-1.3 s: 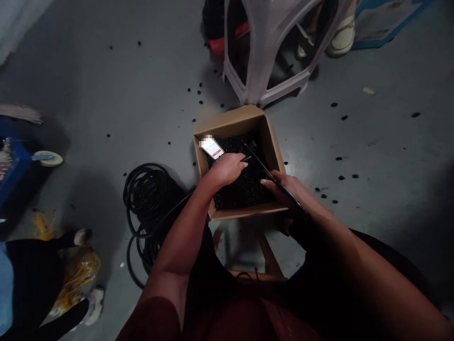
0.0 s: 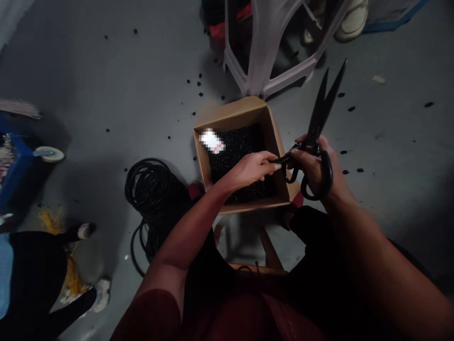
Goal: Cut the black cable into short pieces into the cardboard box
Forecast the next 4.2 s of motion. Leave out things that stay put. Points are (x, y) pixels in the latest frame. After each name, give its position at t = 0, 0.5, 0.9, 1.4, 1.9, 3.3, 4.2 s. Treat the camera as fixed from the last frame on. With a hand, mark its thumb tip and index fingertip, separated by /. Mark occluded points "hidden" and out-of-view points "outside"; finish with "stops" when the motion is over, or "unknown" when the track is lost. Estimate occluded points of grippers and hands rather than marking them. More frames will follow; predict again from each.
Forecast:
large black scissors: (311, 146) (295, 154) (277, 162) (277, 163) (277, 162) (266, 179) (267, 189)
long coiled black cable: (281, 160) (257, 135) (251, 134) (254, 138) (256, 143) (247, 160) (250, 165)
left hand: (278, 166)/(281, 165) (253, 143)/(255, 141) (246, 141)/(250, 142) (249, 145)/(253, 144) (253, 148)/(256, 151) (245, 162)/(241, 171) (250, 171)/(243, 174)
right hand: (292, 153)/(298, 145) (280, 156)/(281, 153) (267, 171)/(265, 165) (266, 174)/(265, 166) (266, 175)/(266, 164) (258, 182)/(260, 187) (257, 193)/(262, 196)

